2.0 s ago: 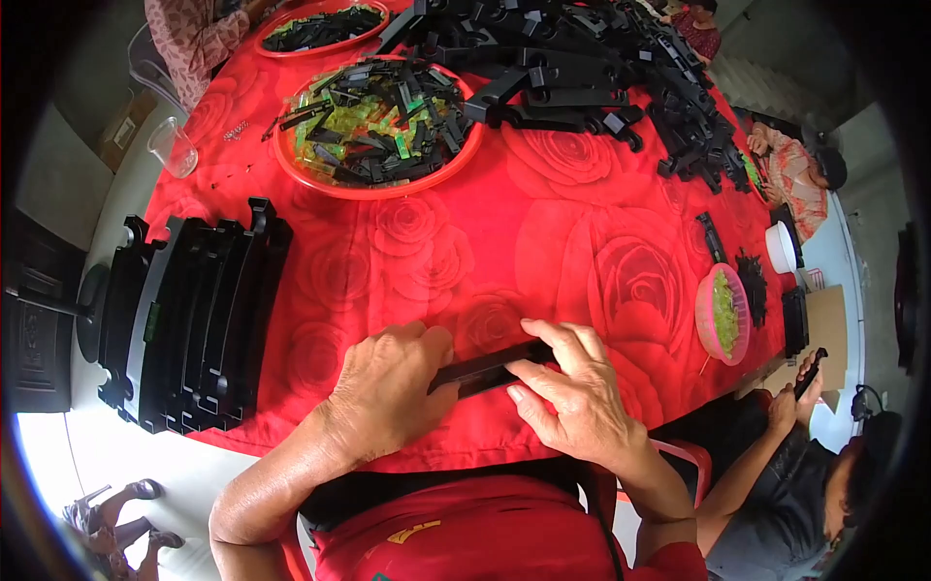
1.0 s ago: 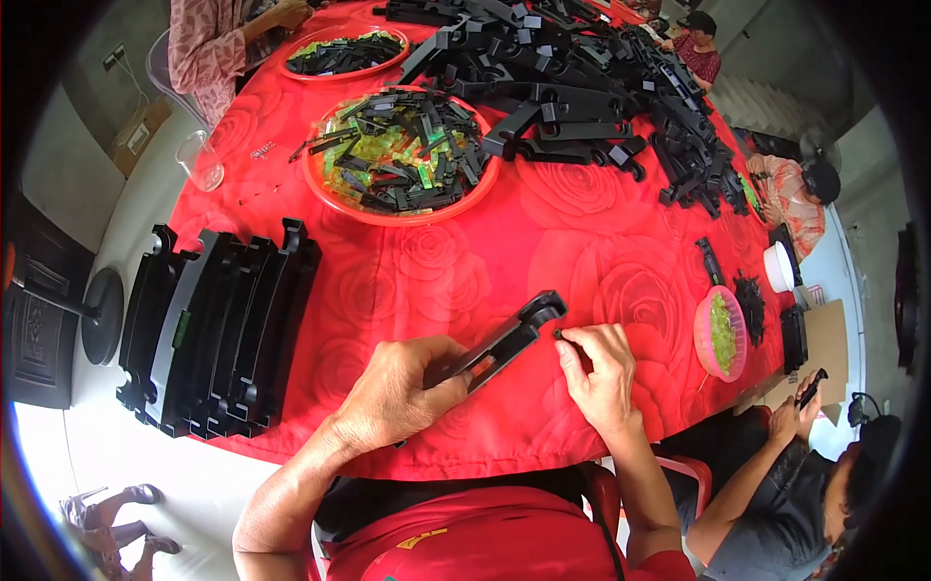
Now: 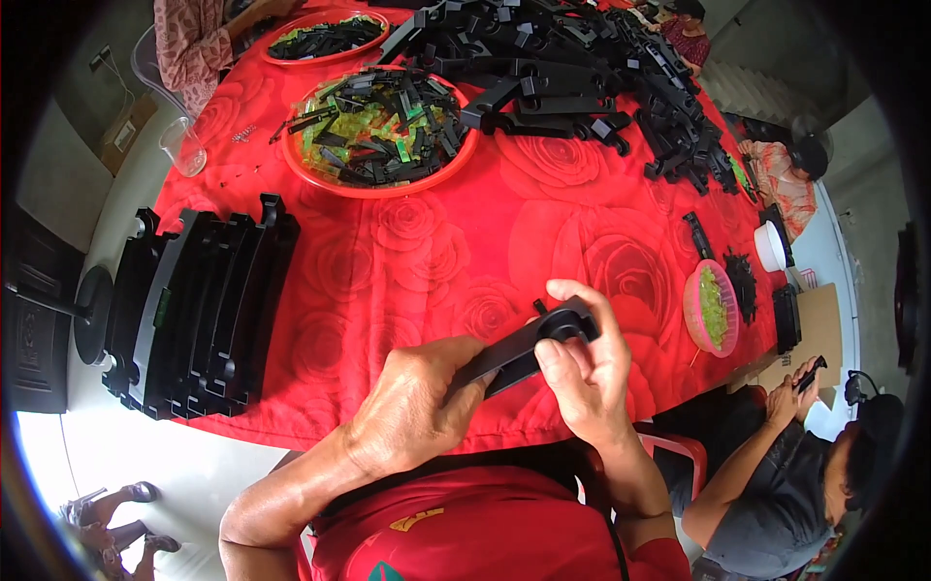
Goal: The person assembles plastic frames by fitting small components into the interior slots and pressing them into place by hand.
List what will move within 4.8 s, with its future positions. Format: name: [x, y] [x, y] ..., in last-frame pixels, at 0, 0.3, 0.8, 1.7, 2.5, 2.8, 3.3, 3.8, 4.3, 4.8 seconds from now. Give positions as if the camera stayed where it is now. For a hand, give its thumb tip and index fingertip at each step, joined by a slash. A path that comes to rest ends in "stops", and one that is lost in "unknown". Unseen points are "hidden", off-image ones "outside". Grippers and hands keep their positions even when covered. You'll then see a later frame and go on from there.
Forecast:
long black plastic frame: [505, 359] [504, 359] [498, 362] [508, 373] [507, 375] [506, 382] [504, 382] [479, 397] [475, 408] [464, 387]
left hand: [486, 383]/[484, 374] [483, 380]/[485, 373] [476, 383]/[476, 366] [474, 399]/[474, 385] [478, 402]/[472, 392] [477, 406]/[475, 398] [476, 410]/[467, 404] [454, 435]/[449, 370] [424, 441]/[439, 399] [413, 411]/[418, 367]
right hand: [534, 346]/[553, 288] [535, 345]/[549, 278] [540, 336]/[553, 279] [546, 345]/[566, 287] [546, 340]/[564, 284] [542, 344]/[561, 290] [543, 350]/[561, 294] [525, 378]/[564, 353] [565, 428]/[560, 409] [523, 554]/[535, 501]

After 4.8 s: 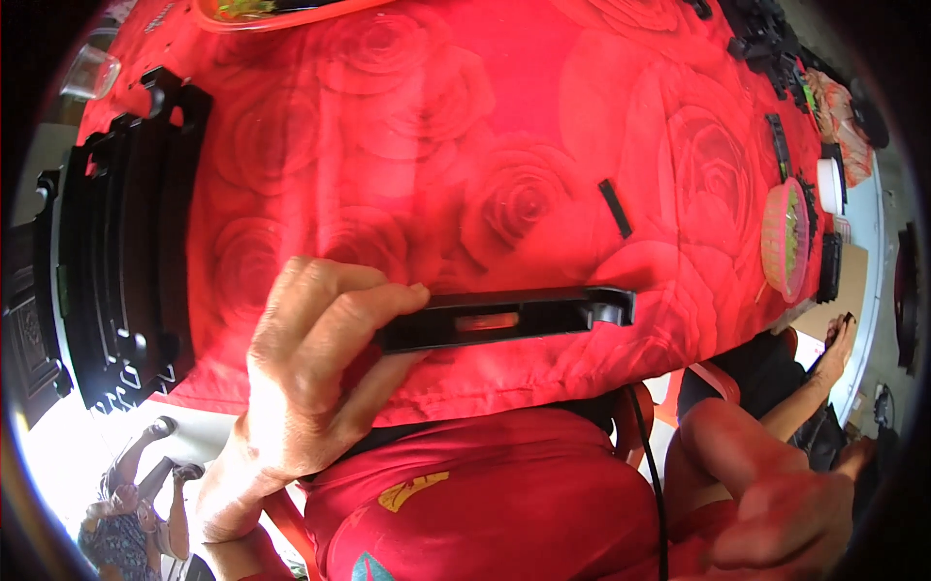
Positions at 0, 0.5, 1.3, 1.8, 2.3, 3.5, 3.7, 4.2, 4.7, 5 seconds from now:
long black plastic frame: [487, 320] [486, 315] [483, 306] [479, 309] [478, 318] [499, 311] [485, 308] [485, 314] [479, 302] [486, 284]
left hand: [408, 352]/[411, 292] [418, 360]/[417, 308] [411, 357]/[407, 307] [418, 368]/[413, 312] [459, 355]/[449, 292] [467, 316]/[453, 280] [445, 321]/[434, 281] [445, 320]/[436, 284] [445, 337]/[422, 324] [456, 318]/[436, 300]

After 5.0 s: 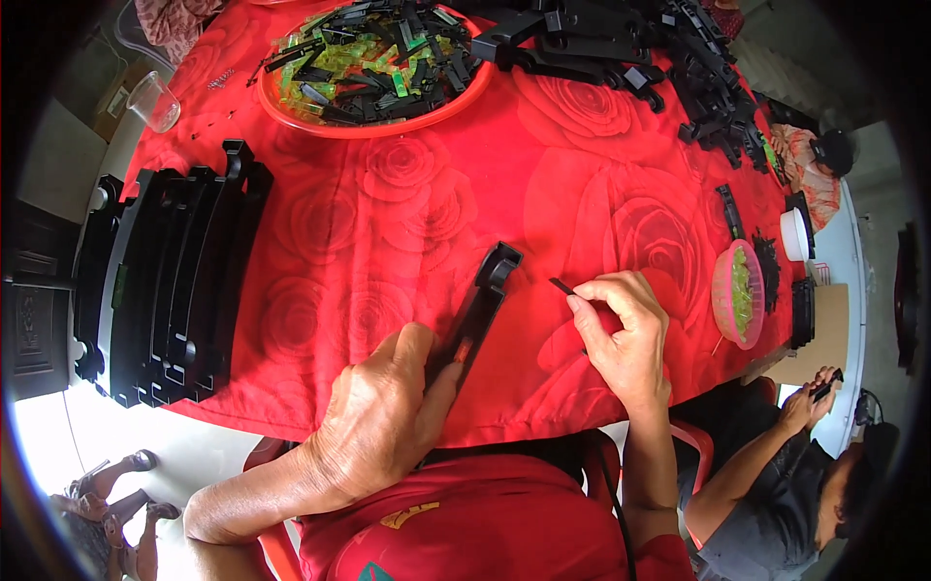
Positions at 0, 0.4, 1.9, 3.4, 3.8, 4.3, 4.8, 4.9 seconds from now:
long black plastic frame: [463, 346] [483, 366] [471, 354] [457, 413] [486, 404] [510, 396] [514, 390] [515, 390]
small black plastic strip: [564, 288] [547, 347] [485, 395] [479, 419] [506, 421] [514, 407] [516, 400] [517, 400]
left hand: [440, 371]/[425, 356] [464, 364]/[449, 335] [465, 336]/[456, 306] [412, 421]/[415, 382] [445, 420]/[447, 395] [475, 414]/[483, 388] [479, 400]/[482, 381] [480, 400]/[483, 380]
right hand: [572, 301]/[582, 289] [559, 354]/[565, 343] [508, 398]/[513, 387] [510, 417]/[510, 405] [530, 427]/[536, 416] [536, 411]/[548, 392] [541, 396]/[568, 370] [543, 395]/[569, 368]

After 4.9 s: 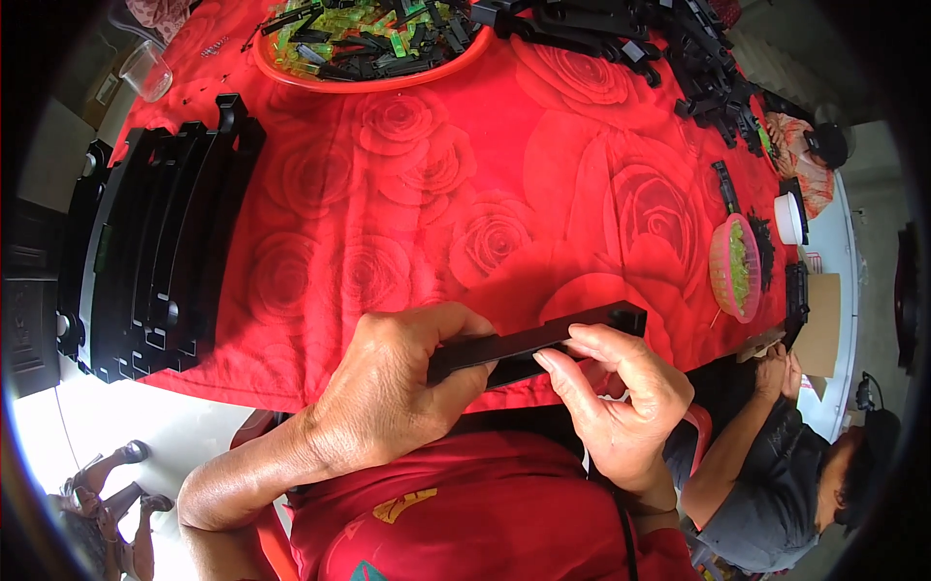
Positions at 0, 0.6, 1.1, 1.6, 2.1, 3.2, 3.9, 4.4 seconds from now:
long black plastic frame: [518, 352] [537, 349] [550, 342] [563, 346] [560, 367] [568, 378] [582, 353] [569, 342]
small black plastic strip: [524, 357] [543, 352] [556, 345] [568, 350] hidden hidden hidden hidden
left hand: [481, 363]/[484, 342] [496, 363]/[505, 334] [508, 355]/[516, 332] [518, 359]/[523, 340] [532, 371]/[541, 348] [541, 385]/[547, 367] [536, 358]/[538, 347] [524, 352]/[533, 332]
right hand: [548, 357]/[576, 326] [572, 354]/[596, 327] [581, 348]/[610, 324] [592, 354]/[626, 335] [589, 373]/[591, 340] [602, 389]/[595, 349] [617, 357]/[621, 347] [602, 340]/[605, 329]

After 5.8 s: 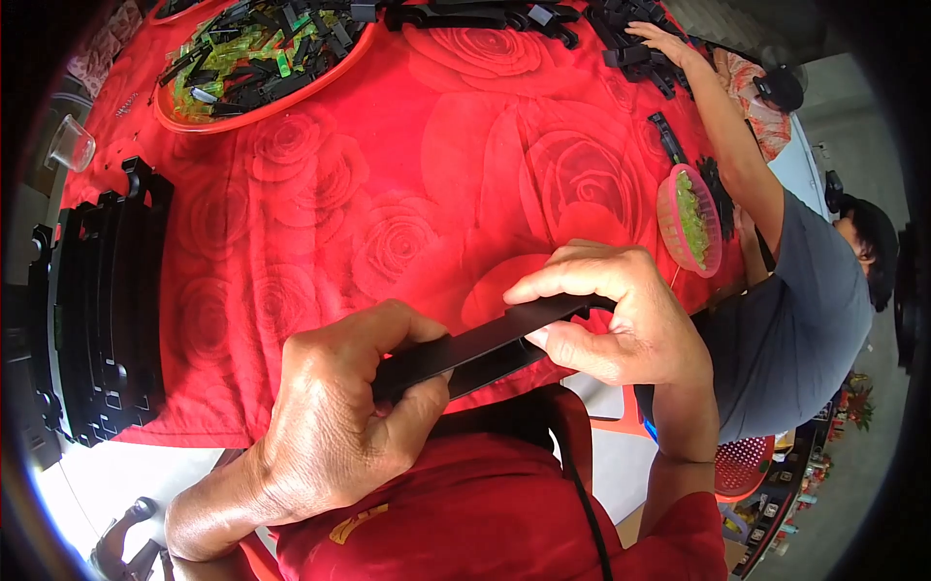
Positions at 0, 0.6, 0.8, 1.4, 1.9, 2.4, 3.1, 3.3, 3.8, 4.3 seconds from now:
long black plastic frame: [480, 350] [467, 359] [458, 355] [459, 358] [469, 336] [476, 322] [462, 322] [463, 322] [453, 321] [453, 324]
left hand: [431, 367]/[435, 346] [413, 371]/[419, 349] [407, 369]/[412, 349] [419, 371]/[427, 349] [420, 358]/[427, 336] [416, 344]/[423, 324] [406, 342]/[416, 324] [404, 341]/[413, 320] [395, 340]/[405, 323] [398, 345]/[405, 327]
right hand: [544, 342]/[517, 300] [528, 351]/[503, 314] [518, 350]/[495, 315] [490, 369]/[498, 328] [527, 339]/[526, 295] [523, 327]/[527, 304] [496, 318]/[497, 294] [501, 313]/[499, 297] [493, 312]/[484, 307] [487, 312]/[477, 312]

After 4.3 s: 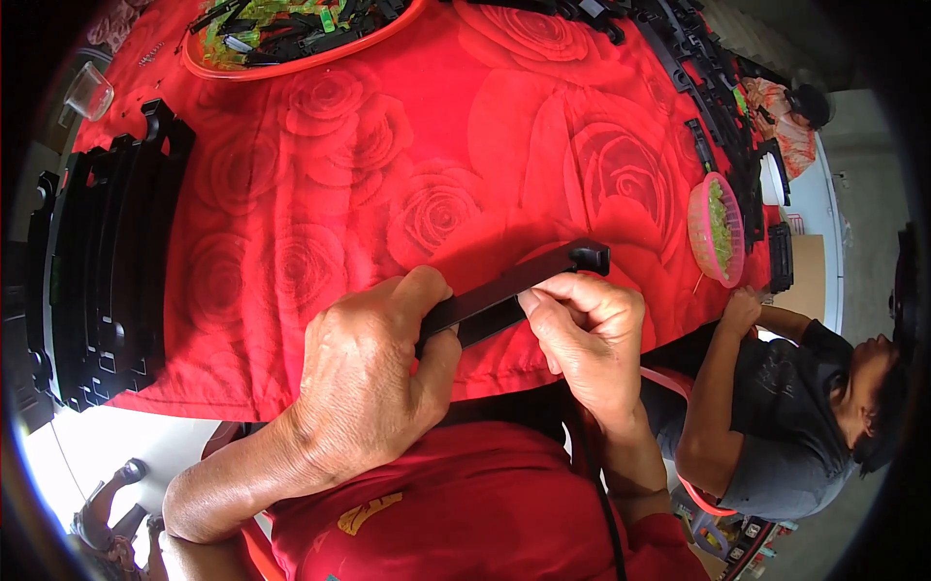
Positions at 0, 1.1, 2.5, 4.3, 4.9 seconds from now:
long black plastic frame: [489, 305] [461, 297] stops
left hand: [429, 322]/[439, 303] [406, 309]/[405, 294] [438, 312]/[436, 286] [432, 306]/[444, 282] [428, 304]/[440, 279]
right hand: [524, 297]/[513, 295] [498, 287]/[490, 261] [498, 306]/[486, 279] [496, 305]/[482, 284] [495, 303]/[482, 286]

